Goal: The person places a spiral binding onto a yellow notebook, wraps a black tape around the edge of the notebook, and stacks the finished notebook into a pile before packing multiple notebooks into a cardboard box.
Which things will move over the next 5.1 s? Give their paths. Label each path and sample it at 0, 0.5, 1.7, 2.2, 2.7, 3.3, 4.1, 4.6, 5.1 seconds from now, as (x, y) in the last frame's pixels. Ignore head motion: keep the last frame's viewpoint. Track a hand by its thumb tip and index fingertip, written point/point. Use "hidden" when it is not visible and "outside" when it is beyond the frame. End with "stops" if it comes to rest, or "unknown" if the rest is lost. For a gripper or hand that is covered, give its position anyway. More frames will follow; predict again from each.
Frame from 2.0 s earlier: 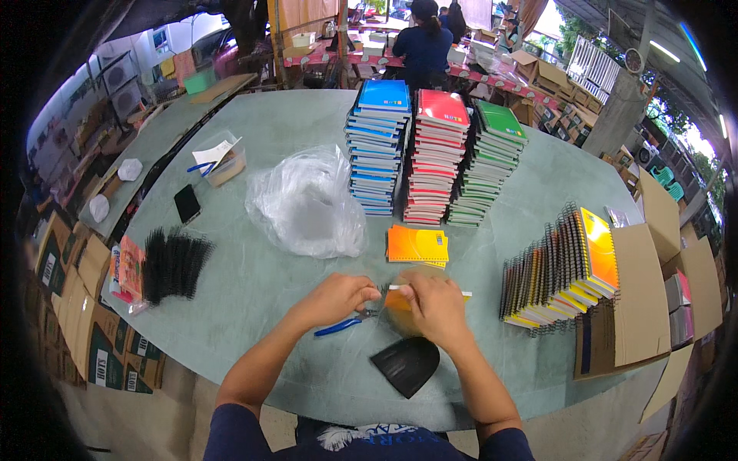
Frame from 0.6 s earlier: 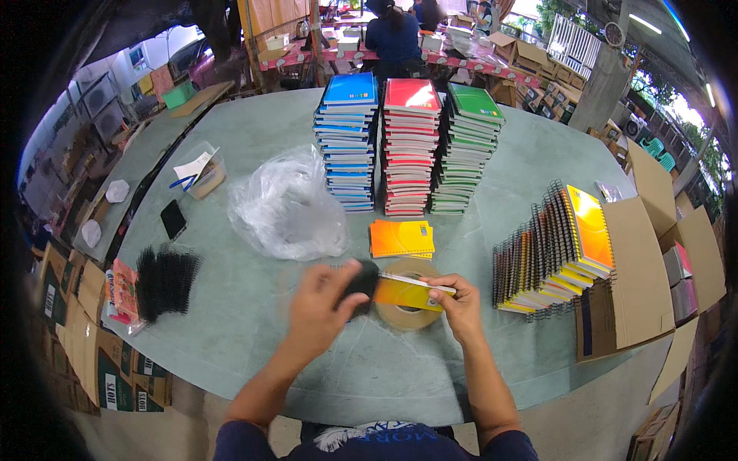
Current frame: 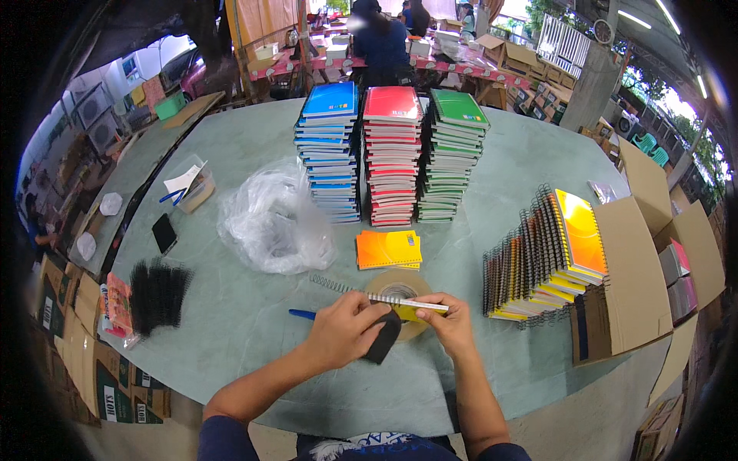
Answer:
yellow-orange notebook: (408, 308) (402, 305) (396, 304) (405, 310) (416, 310) (406, 323) (396, 313) stops
black rounded rubber pad: (382, 335) (395, 371) (392, 383) (373, 306) (394, 293) (375, 389) stops
black spiral coil: (352, 292) (351, 297) (345, 293) hidden hidden (341, 287) (391, 304) stops
left hand: (370, 316)/(377, 298) (402, 359)/(393, 342) (389, 376)/(395, 353) (371, 320)/(383, 301) (382, 296)/(388, 276) (403, 330)/(405, 310) (384, 318)/(390, 300) (386, 309)/(387, 293) (385, 316)/(390, 292)
right hand: (414, 311)/(413, 300) (413, 311)/(409, 300) (413, 305)/(411, 297) (417, 303)/(417, 289) (438, 304)/(411, 295) (419, 308)/(416, 299) (407, 312)/(406, 301) (401, 310)/(404, 293) (407, 308)/(403, 297)

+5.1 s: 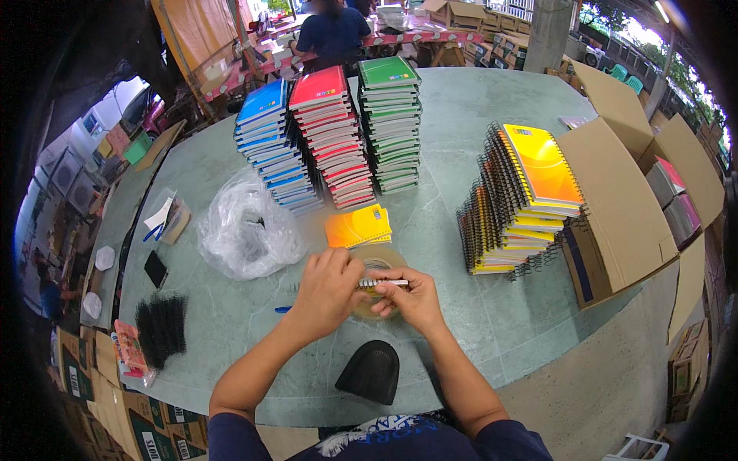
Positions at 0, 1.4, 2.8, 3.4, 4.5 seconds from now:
yellow-orange notebook: (367, 289) (371, 285) (344, 275) (374, 294) (542, 161)
black spiral coil: (362, 282) (373, 273) (344, 269) (371, 288) (520, 165)
left hand: (358, 296)/(356, 271) (369, 284)/(368, 265) (393, 291)/(394, 275) (378, 305)/(379, 281) (345, 246)/(345, 236)
right hand: (378, 284)/(373, 274) (387, 283)/(385, 270) (395, 285)/(391, 277) (393, 296)/(393, 289) outside

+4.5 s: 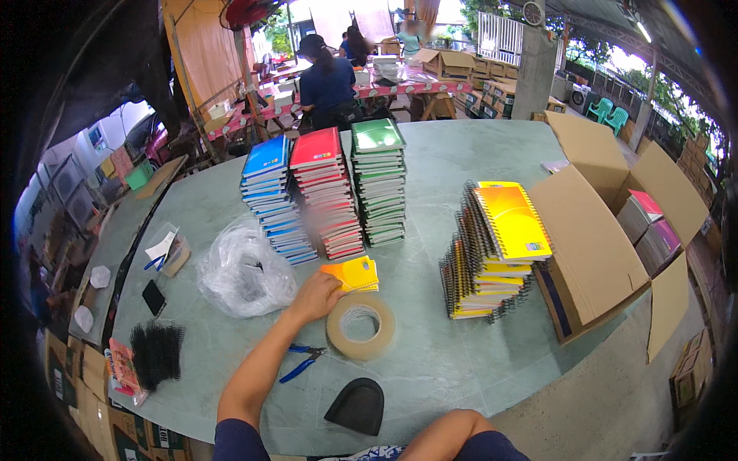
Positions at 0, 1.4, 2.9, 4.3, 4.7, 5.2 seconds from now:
yellow-orange notebook: (348, 273) (348, 322) (344, 320) (354, 320) (351, 322) (356, 316)
left hand: (338, 293)/(338, 284) (183, 365)/(178, 369) (269, 322)/(267, 308) (311, 323)/(307, 320) (316, 328)/(310, 320) (361, 388)/(358, 367)
right hand: outside (373, 309)/(366, 303) (348, 318)/(347, 309) (326, 323)/(335, 314) (333, 328)/(337, 314) (370, 318)/(368, 309)

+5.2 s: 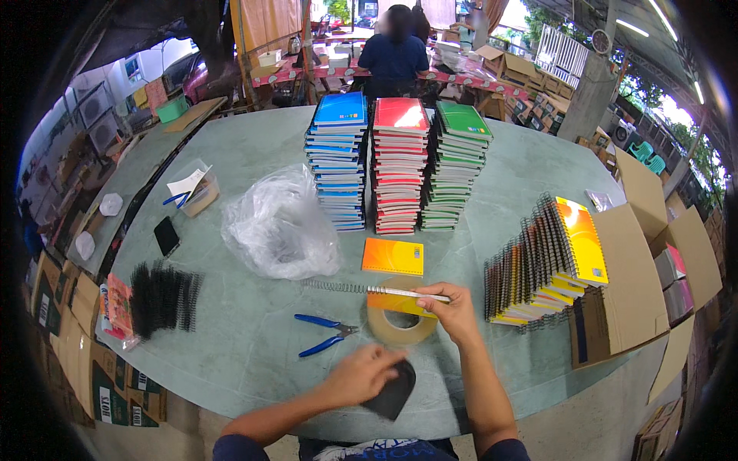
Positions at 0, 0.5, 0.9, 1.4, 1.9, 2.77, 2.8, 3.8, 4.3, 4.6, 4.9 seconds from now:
yellow-orange notebook: (406, 301) (408, 313) (413, 317) (399, 309) (407, 323) (399, 311) (395, 310) (481, 236) (577, 235) stops
black rounded rubber pad: (391, 388) (378, 335) (386, 308) (402, 397) (392, 393) stops
black spiral coil: (344, 287) (348, 288) (361, 292) (376, 296) (403, 316) (380, 297) (376, 297) (495, 215) (597, 238) stops
left hand: (390, 376)/(391, 354) (368, 320)/(373, 303) (379, 312)/(383, 294) (407, 380)/(413, 364) (405, 320)/(406, 300) (438, 324)/(437, 304) (438, 325)/(438, 306) (460, 248)/(463, 215) (530, 244)/(537, 224) (368, 270)/(370, 264) (360, 279)/(363, 268)
right hand: (415, 305)/(414, 295) (417, 319)/(415, 305) (416, 326)/(412, 310) (412, 323)/(408, 305) (418, 326)/(413, 308) (427, 322)/(426, 313) (428, 322)/(426, 313) (567, 312)/(579, 288) (611, 278)/(599, 254) (618, 276)/(614, 254) (510, 344)/(510, 318)

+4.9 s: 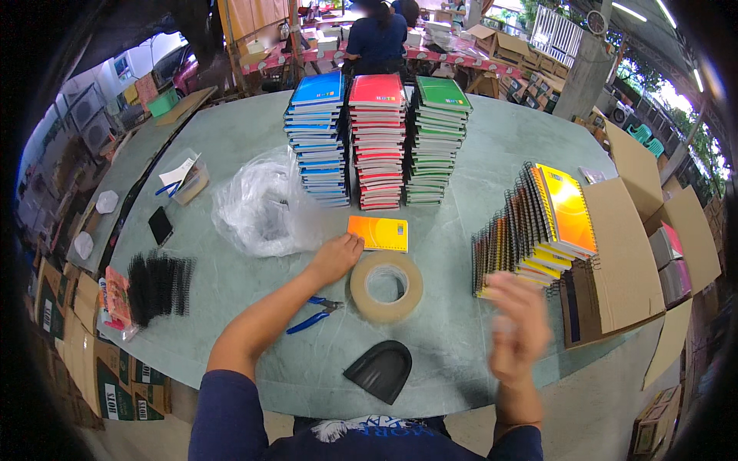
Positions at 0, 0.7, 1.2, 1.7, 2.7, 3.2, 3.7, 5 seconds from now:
yellow-orange notebook: (378, 233) (386, 280) (372, 281) (366, 279) (381, 283) (385, 280) (395, 278) (425, 296)
black rounded rubber pad: (379, 370) (379, 370) (379, 370) (379, 370) (379, 370) (379, 370) (355, 315) (406, 300)
black spiral coil: hidden hidden hidden (188, 269) (340, 277) (326, 271) (335, 260) hidden
left hand: (354, 255)/(357, 244) (356, 281)/(359, 269) (205, 296)/(201, 298) (177, 271)/(171, 263) (343, 283)/(339, 275) (366, 305)/(357, 286) (347, 291)/(353, 272) (395, 292)/(405, 275)
right hand: (496, 319)/(495, 291) (413, 281)/(415, 269) (395, 283)/(395, 274) (387, 280)/(386, 270) (369, 282)/(369, 271) (367, 278)/(368, 265) (413, 281)/(413, 272) (409, 299)/(401, 283)

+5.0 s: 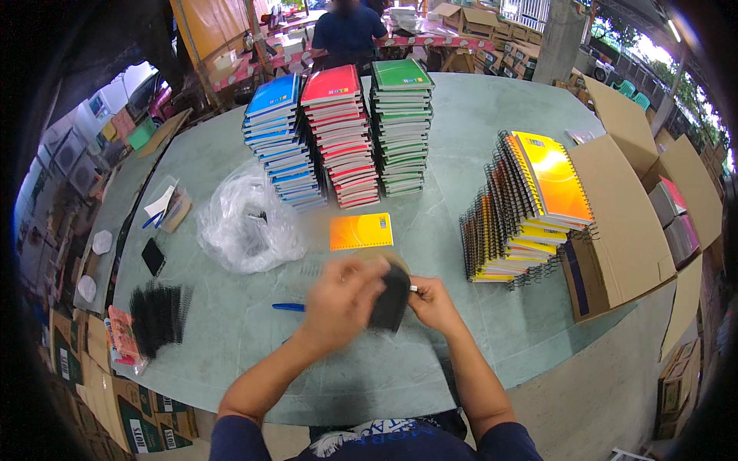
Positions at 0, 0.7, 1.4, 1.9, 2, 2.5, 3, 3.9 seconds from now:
yellow-orange notebook: (408, 289) (385, 287) (359, 276) (596, 138) (591, 129) (560, 172) stops
yellow-orange notebook: (361, 232) (361, 232) (361, 232) (361, 232) (361, 232) (369, 228) (373, 242) (374, 273)
black rounded rubber pad: (387, 297) (384, 355) stops
black spiral coil: hidden (381, 279) (357, 266) (585, 146) (571, 136) (538, 168) stops
left hand: (374, 290)/(380, 272) (381, 288)/(385, 269) (403, 289)/(408, 279) (347, 234)/(335, 216) (336, 226)/(329, 215) (344, 251)/(346, 243) (355, 257)/(353, 245) (181, 296)/(173, 287)
right hand: (395, 293)/(384, 278) (396, 291)/(390, 280) (402, 288)/(399, 279) (590, 225)/(599, 192) (596, 209)/(603, 180) (538, 302)/(556, 273) (411, 280)/(407, 256) (363, 271)/(362, 262)

